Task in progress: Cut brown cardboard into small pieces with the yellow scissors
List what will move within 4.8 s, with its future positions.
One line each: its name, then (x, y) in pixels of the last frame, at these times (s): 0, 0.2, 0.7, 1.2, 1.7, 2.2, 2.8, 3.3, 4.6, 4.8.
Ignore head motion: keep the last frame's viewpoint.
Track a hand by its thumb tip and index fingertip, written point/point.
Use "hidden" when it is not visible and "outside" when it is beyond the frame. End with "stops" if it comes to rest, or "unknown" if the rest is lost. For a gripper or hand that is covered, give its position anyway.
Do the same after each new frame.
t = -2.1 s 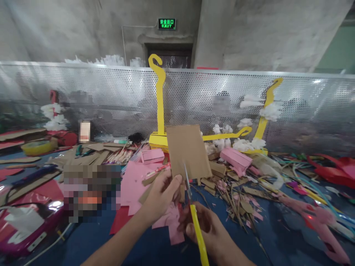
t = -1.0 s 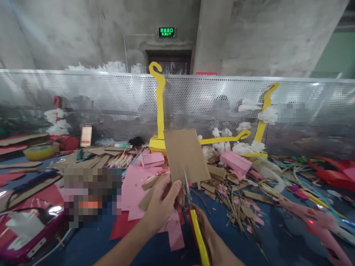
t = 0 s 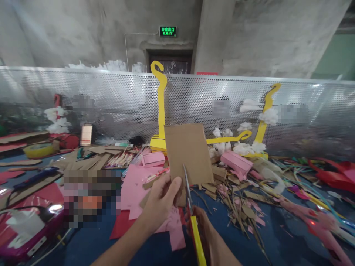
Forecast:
brown cardboard piece: (189, 155) (183, 156) (181, 156) (185, 160) (179, 160) (173, 158) (175, 159) (147, 142) (184, 163) (184, 163)
yellow-handled scissors: (192, 215) (190, 214) (185, 213) (194, 221) (191, 212) (188, 200) (189, 196) (194, 204) (195, 208) (195, 208)
left hand: (179, 177)/(177, 190) (173, 171)/(175, 175) (171, 170)/(172, 174) (176, 173)/(177, 182) (172, 169)/(174, 178) (169, 165)/(170, 174) (174, 164)/(171, 172) (147, 154)/(145, 162) (179, 177)/(179, 184) (180, 177)/(180, 184)
right hand: outside/(187, 211) outside/(184, 211) (190, 237)/(180, 234) (192, 248)/(184, 226) (193, 241)/(182, 224) (191, 222)/(188, 219) (187, 211)/(191, 218) (197, 220)/(188, 225) (193, 221)/(194, 223) (191, 225)/(191, 225)

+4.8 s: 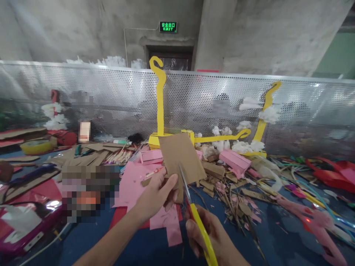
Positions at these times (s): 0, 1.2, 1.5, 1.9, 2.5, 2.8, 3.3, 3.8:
brown cardboard piece: (182, 160) (190, 164) stops
yellow-handled scissors: (192, 205) (200, 214) (198, 213) (197, 212) (192, 212) stops
left hand: (177, 175)/(177, 182) (184, 185)/(184, 191) (184, 184)/(183, 191) (183, 183)/(182, 191) (180, 179)/(178, 186) stops
right hand: (187, 222)/(187, 221) (193, 224)/(190, 221) (190, 222)/(193, 227) (186, 224)/(190, 229) (194, 265)/(179, 208) (184, 264)/(175, 209) (192, 262)/(178, 207) outside/(179, 202)

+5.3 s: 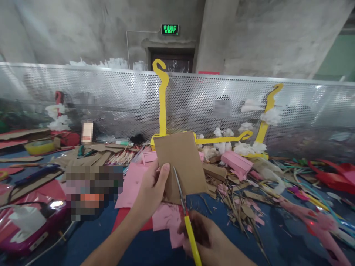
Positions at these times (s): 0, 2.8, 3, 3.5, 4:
brown cardboard piece: (180, 164) (183, 165) (174, 157) (169, 159) (163, 148)
yellow-handled scissors: (186, 215) (196, 212) (194, 213) (197, 217) (195, 219)
left hand: (168, 164)/(171, 156) (172, 168)/(176, 167) (160, 159)/(164, 161) (157, 162)/(162, 156) (158, 158)/(145, 143)
right hand: (180, 245)/(182, 233) (197, 232)/(189, 218) (198, 237)/(189, 216) (205, 242)/(190, 230) (200, 244)/(189, 238)

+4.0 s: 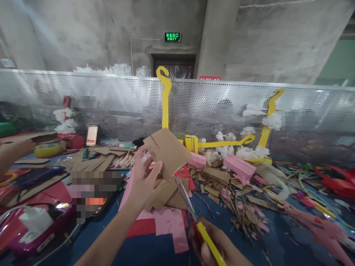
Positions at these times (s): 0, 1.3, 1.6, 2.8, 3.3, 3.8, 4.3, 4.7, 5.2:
brown cardboard piece: (167, 152) (184, 163) (185, 163) (183, 164) (191, 165) (190, 165) (195, 166) (193, 167) (184, 163)
yellow-handled scissors: (198, 223) (195, 217) (194, 218) (193, 218) (204, 222) (204, 222) (208, 223) (210, 223) (203, 210)
left hand: (162, 162)/(149, 147) (174, 169)/(169, 157) (175, 169)/(172, 158) (179, 174)/(179, 179) (186, 181)/(186, 190) (187, 181)/(186, 190) (192, 188)/(189, 197) (190, 188)/(188, 198) (183, 179)/(183, 186)
right hand: (204, 249)/(192, 242) (197, 236)/(190, 234) (196, 234)/(190, 238) (196, 236)/(190, 240) (197, 240)/(196, 232) (192, 233)/(198, 236) unknown

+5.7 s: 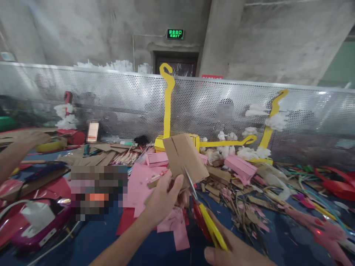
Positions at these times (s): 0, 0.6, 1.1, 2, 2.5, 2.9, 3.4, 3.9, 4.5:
brown cardboard piece: (185, 161) (182, 159) (193, 161) (198, 167) (192, 169) (193, 170) (194, 171) (183, 166) (180, 168)
yellow-handled scissors: (201, 206) (196, 204) (200, 216) (206, 218) (198, 219) (207, 221) (207, 219) (202, 204) (199, 202)
left hand: (184, 176)/(182, 184) (181, 173)/(180, 182) (186, 177)/(187, 185) (192, 184)/(194, 193) (180, 173)/(183, 176) unknown
right hand: (211, 257)/(196, 208) (201, 232)/(194, 204) (198, 239)/(194, 223) (189, 230)/(199, 231) (191, 239)/(191, 226) (192, 229)/(193, 226) (188, 227)/(199, 229) (213, 213)/(204, 200) (189, 213)/(198, 225)

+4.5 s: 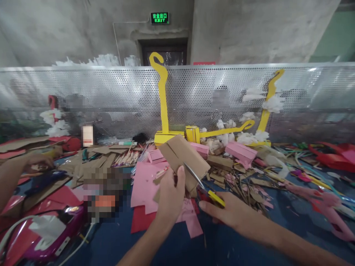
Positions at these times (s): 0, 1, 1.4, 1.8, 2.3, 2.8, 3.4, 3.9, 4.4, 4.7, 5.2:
brown cardboard piece: (184, 162) (188, 157) (192, 161) (191, 160) (196, 164) (200, 168) (201, 170) (199, 169) (195, 169) (196, 170) (193, 173)
yellow-handled scissors: (206, 191) (203, 198) (208, 200) (209, 201) (209, 198) (209, 197) (206, 204) (204, 204) (203, 205) (203, 205) (200, 209)
left hand: (181, 168)/(183, 175) (181, 164)/(183, 167) (184, 167)/(186, 173) (181, 165)/(184, 171) (189, 169)/(189, 179) (192, 170)/(192, 183) (188, 172)/(189, 189) (183, 165)/(185, 173) (182, 164)/(184, 170) (182, 167)/(182, 177) (177, 162)/(179, 162)
right hand: (199, 203)/(208, 212) (205, 225)/(202, 211) (213, 225)/(200, 209) (217, 222)/(203, 212) (213, 209)/(201, 206) (214, 210)/(202, 207) (213, 225)/(199, 219) (209, 225)/(198, 223) unknown

